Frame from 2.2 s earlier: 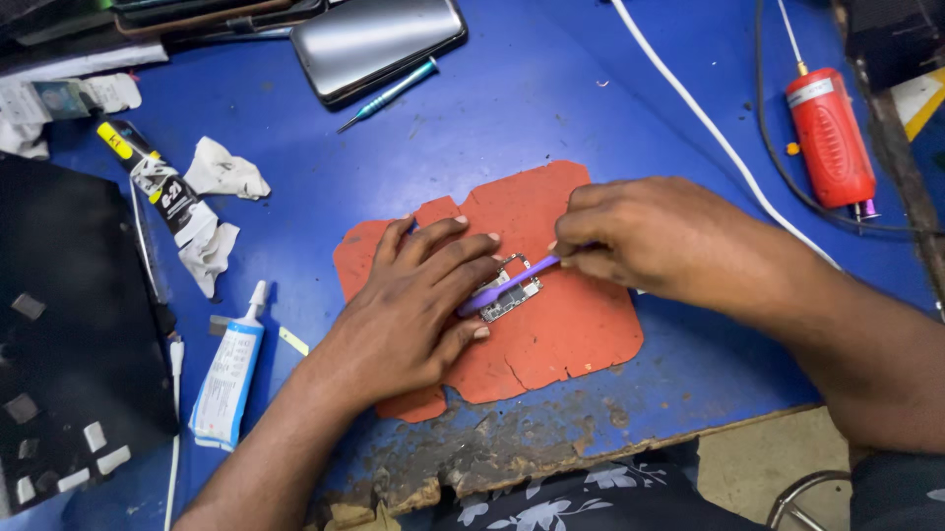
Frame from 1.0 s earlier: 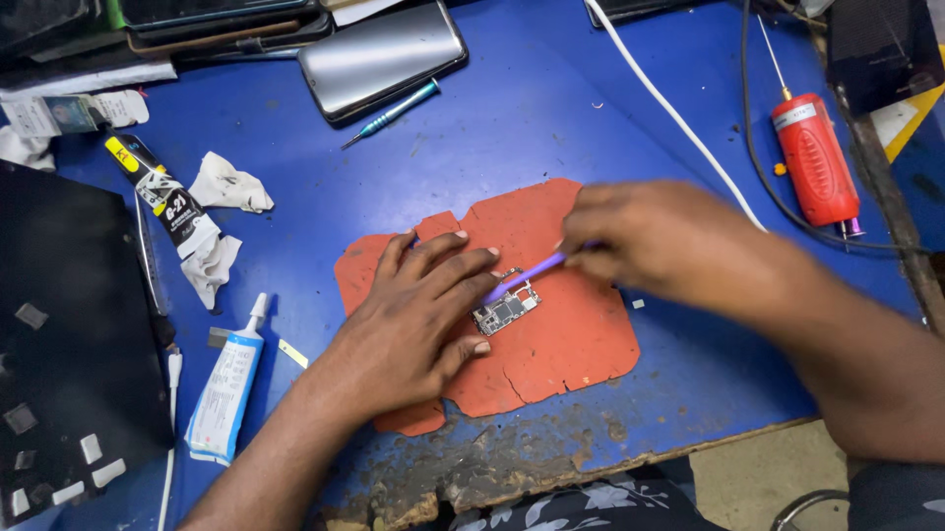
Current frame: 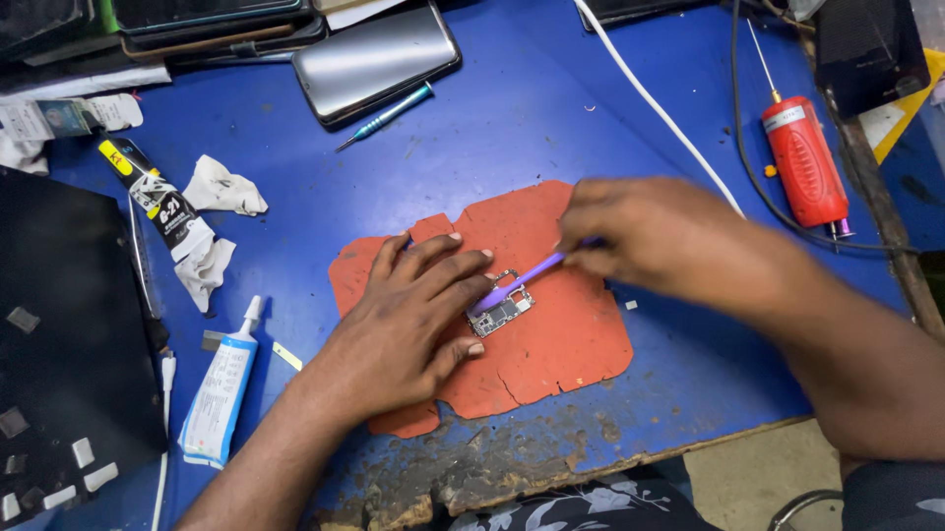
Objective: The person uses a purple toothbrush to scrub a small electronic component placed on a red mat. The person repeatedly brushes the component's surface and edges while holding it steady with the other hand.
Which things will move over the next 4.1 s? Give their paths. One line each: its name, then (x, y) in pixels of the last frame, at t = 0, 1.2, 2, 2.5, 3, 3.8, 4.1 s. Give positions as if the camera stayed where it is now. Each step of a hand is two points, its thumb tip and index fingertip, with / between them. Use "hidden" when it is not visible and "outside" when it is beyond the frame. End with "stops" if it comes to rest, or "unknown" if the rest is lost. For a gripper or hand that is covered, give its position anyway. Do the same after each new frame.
purple toothbrush: (536, 270) (540, 274) (540, 265) (529, 290) (538, 270) (526, 287) (512, 297)

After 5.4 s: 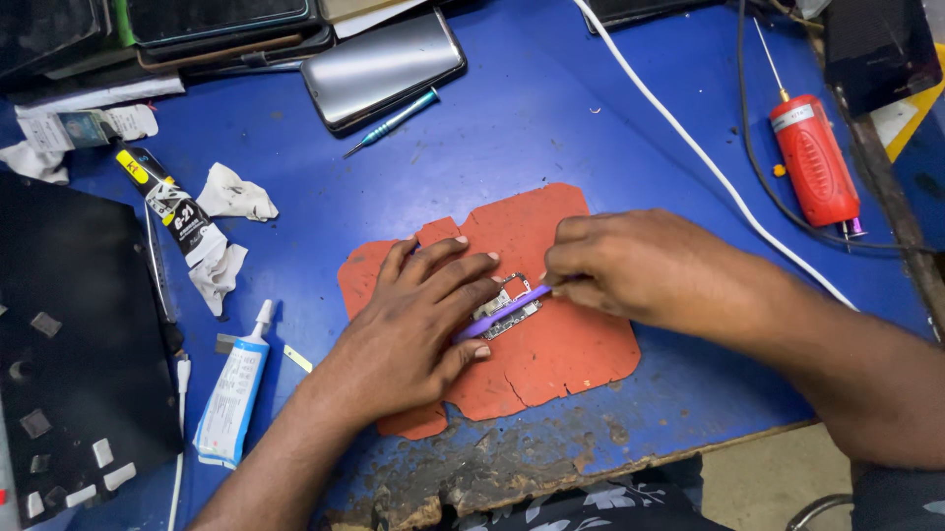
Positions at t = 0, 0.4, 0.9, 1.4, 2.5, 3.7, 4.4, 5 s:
purple toothbrush: (520, 302) (524, 298) (553, 266) (532, 285) (547, 283) (527, 289) (531, 288) (543, 275)
right hand: (579, 291)/(565, 272) (576, 287)/(564, 273) (580, 272)/(578, 251) (582, 282)/(570, 265) (585, 286)/(582, 268) (578, 284)/(567, 269) (580, 285)/(575, 263) (582, 275)/(565, 255)

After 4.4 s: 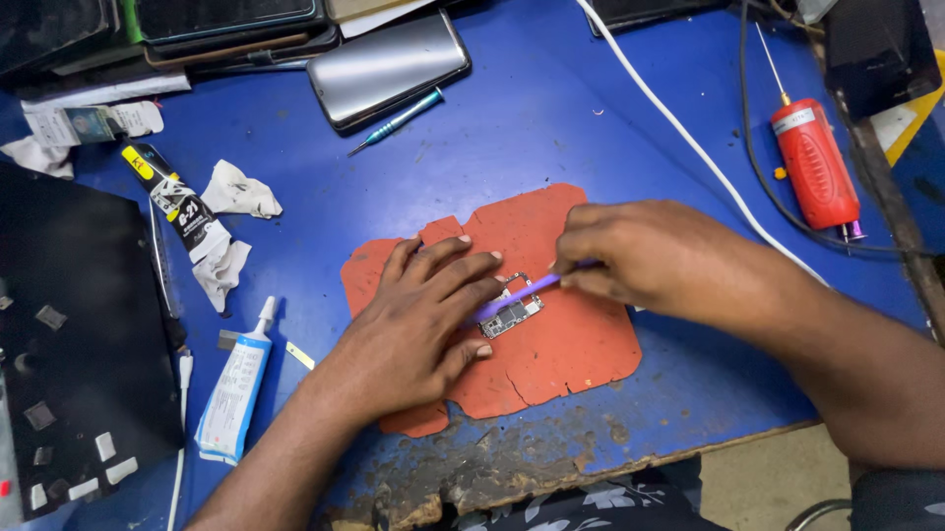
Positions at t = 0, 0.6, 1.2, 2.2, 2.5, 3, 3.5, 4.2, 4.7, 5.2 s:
purple toothbrush: (533, 288) (545, 274) (550, 269) (554, 264) (554, 270) (526, 296) (557, 267) (549, 272) (535, 287) (541, 278)
right hand: (582, 285)/(577, 263) (584, 275)/(567, 255) (580, 270)/(575, 248) (582, 266)/(574, 246) (590, 274)/(582, 253) (592, 280)/(579, 264) (588, 267)/(583, 248) (591, 268)/(577, 250) (587, 281)/(571, 265) (583, 277)/(575, 263)

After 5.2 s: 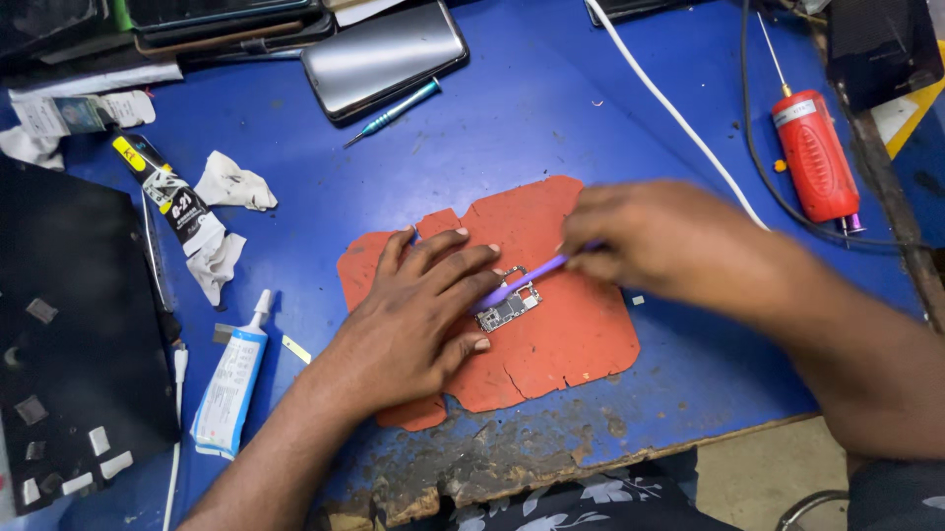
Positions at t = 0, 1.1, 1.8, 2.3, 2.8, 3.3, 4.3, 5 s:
purple toothbrush: (539, 271) (530, 283) (557, 252) (532, 275) (536, 283) (548, 275) (567, 281) (517, 296)
left hand: (483, 347)/(499, 275) (483, 343)/(498, 277) (482, 345)/(498, 267) (476, 343)/(493, 273) (482, 345)/(498, 277) (475, 353)/(490, 278) (434, 348)/(486, 280) (427, 346)/(484, 279)
right hand: (582, 270)/(574, 256) (590, 275)/(574, 259) (594, 257)/(579, 236) (590, 276)/(591, 255) (595, 280)/(578, 261) (590, 278)/(578, 251) (620, 274)/(606, 260) (577, 287)/(574, 263)

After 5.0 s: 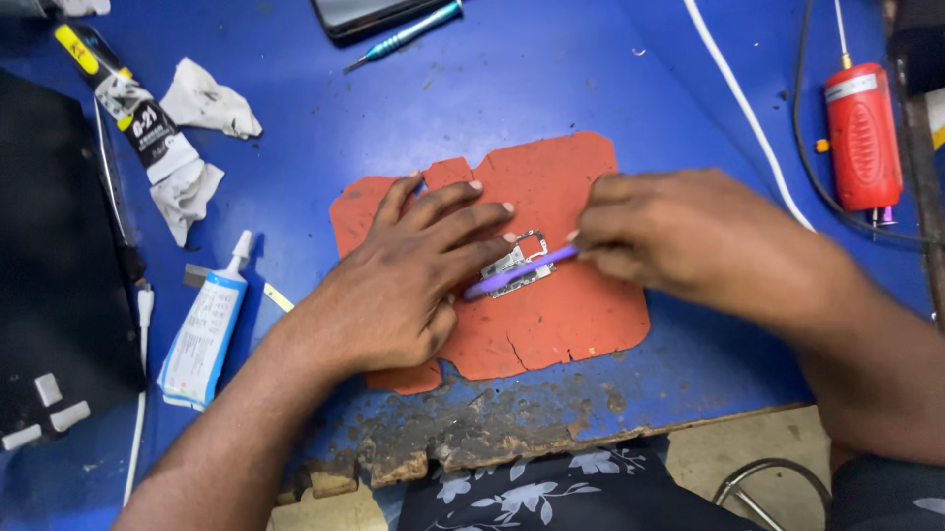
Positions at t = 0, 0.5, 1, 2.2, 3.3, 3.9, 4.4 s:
purple toothbrush: (536, 264) (581, 237) (535, 266) (550, 256) (555, 254) (539, 264) (579, 236)
right hand: (604, 260)/(603, 234) (626, 242)/(619, 212) (615, 262)/(599, 240) (615, 258)/(604, 235) (613, 257)/(607, 235) (618, 258)/(610, 239) (625, 241)/(613, 213)

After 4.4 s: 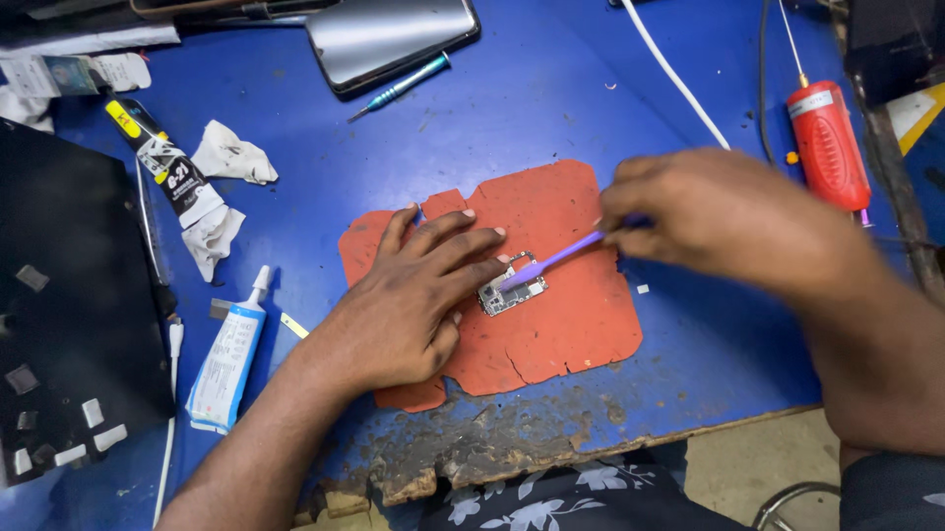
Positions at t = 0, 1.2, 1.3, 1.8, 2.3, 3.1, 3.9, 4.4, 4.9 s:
purple toothbrush: (563, 254) (566, 249) (532, 275) (565, 258) (544, 285) (544, 267) (551, 270) (535, 276) (570, 253)
right hand: (604, 255)/(592, 230) (607, 247)/(603, 223) (603, 266)/(593, 243) (605, 258)/(599, 233) (617, 278)/(601, 254) (597, 267)/(584, 243) (601, 275)/(587, 249) (599, 269)/(587, 249) (608, 251)/(602, 226)

